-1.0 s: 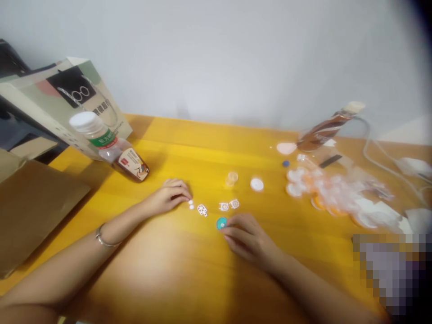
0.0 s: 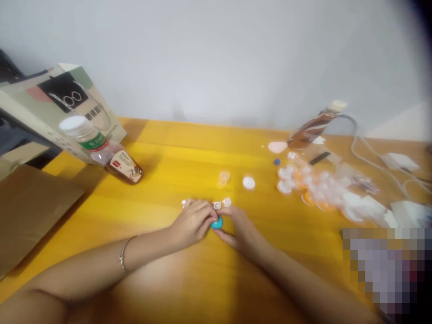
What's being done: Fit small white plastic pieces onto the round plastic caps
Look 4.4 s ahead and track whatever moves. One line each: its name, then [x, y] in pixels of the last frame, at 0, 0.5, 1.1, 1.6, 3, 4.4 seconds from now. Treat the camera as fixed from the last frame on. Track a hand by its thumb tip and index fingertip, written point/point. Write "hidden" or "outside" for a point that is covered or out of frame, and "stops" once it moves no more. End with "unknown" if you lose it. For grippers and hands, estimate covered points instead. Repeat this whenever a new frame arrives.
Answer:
teal round plastic cap: [217, 222] [218, 221] [215, 222] [216, 222] [214, 219] [217, 212]
right hand: [219, 228]/[216, 215] [218, 227]/[217, 213] [216, 229]/[217, 213] [213, 230]/[215, 218] [217, 224]/[218, 210] [221, 217]/[215, 210]

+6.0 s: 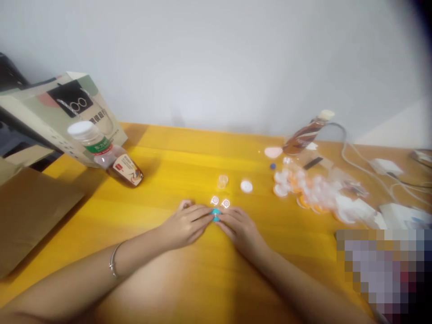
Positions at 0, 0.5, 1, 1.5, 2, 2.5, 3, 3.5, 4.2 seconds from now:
tiny white plastic gear: hidden hidden [186, 210] [199, 215] [214, 220] [214, 221] [213, 221] [213, 221] [209, 226]
left hand: [206, 224]/[216, 217] [206, 223]/[216, 214] [184, 208]/[186, 206] [195, 207]/[197, 207] [211, 222]/[210, 222] [200, 211]/[203, 213] [186, 212]/[191, 211] [188, 207]/[188, 211] [208, 218]/[210, 219]
right hand: [219, 222]/[215, 218] [219, 222]/[217, 223] [219, 222]/[216, 218] [220, 222]/[216, 213] [218, 225]/[215, 216] [218, 225]/[214, 221] [218, 226]/[213, 225] [218, 225]/[214, 226] [216, 229]/[210, 228]

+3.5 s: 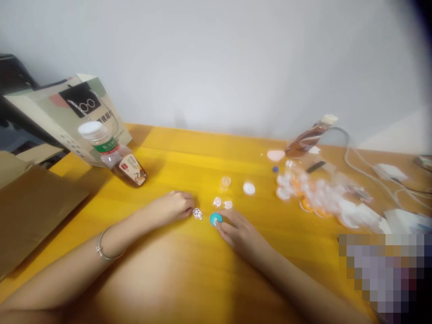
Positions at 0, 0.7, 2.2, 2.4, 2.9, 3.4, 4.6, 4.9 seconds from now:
teal round plastic cap: [216, 219] [213, 224] [215, 223] [216, 221] [220, 220] [218, 224] [228, 211] [228, 214]
white round plastic cap: [249, 188] [249, 188] [249, 188] [249, 188] [249, 188] hidden [222, 207] [224, 213]
left hand: [191, 208]/[190, 212] [211, 220]/[212, 220] [214, 223]/[216, 223] [214, 224]/[218, 222] [217, 213]/[224, 206] unknown
right hand: [221, 227]/[216, 227] [218, 231]/[213, 229] [219, 229]/[214, 228] [219, 230]/[220, 215] [221, 228]/[221, 214] [220, 232]/[218, 217] [226, 218]/[228, 206] [225, 221]/[227, 208]

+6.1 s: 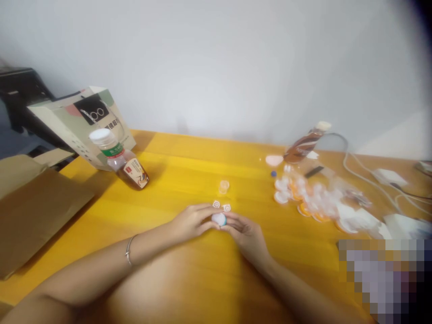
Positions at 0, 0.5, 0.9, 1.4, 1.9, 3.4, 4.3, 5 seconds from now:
white round plastic cap: [219, 220] [215, 221] [218, 233] stops
white perforated plastic piece: hidden hidden hidden [201, 213] [223, 213] [223, 209] [222, 215] [224, 214]
white ring-patterned plastic piece: [217, 204] [217, 204] [217, 204] [217, 204] hidden [215, 196] [222, 212] [222, 211]
left hand: [219, 226]/[225, 212] [218, 228]/[224, 215] [218, 240]/[226, 222] [200, 216]/[204, 216] [226, 216]/[229, 212] [216, 199]/[217, 194] [220, 211]/[228, 209] [223, 209]/[227, 210]
right hand: [222, 226]/[221, 214] [221, 229]/[221, 216] [236, 214]/[233, 212] [235, 213]/[232, 212] [224, 220]/[224, 217] [226, 209]/[223, 210] [225, 213]/[221, 215] [226, 211]/[225, 217]

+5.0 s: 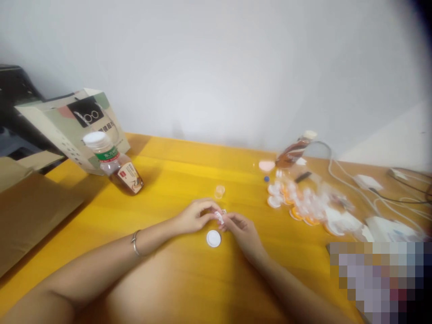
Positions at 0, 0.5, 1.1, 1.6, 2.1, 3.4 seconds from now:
white perforated plastic piece: [220, 219] [231, 208] [229, 207] [227, 208] [220, 212] [221, 214]
white ring-patterned plastic piece: [219, 216] [231, 207] [229, 206] [227, 207] [220, 211] [221, 213]
white ring-patterned plastic piece: [222, 213] [222, 213] [214, 212] [211, 207] [217, 209] [220, 212]
left hand: [219, 215]/[223, 215] [219, 213]/[228, 203] [217, 217]/[217, 215] [212, 207]/[220, 201] [218, 208]/[223, 205] [220, 211]/[225, 208]
right hand: [223, 216]/[221, 223] [232, 211]/[232, 204] [229, 212]/[231, 204] [227, 214]/[228, 205] [221, 219]/[220, 210] [222, 216]/[221, 213]

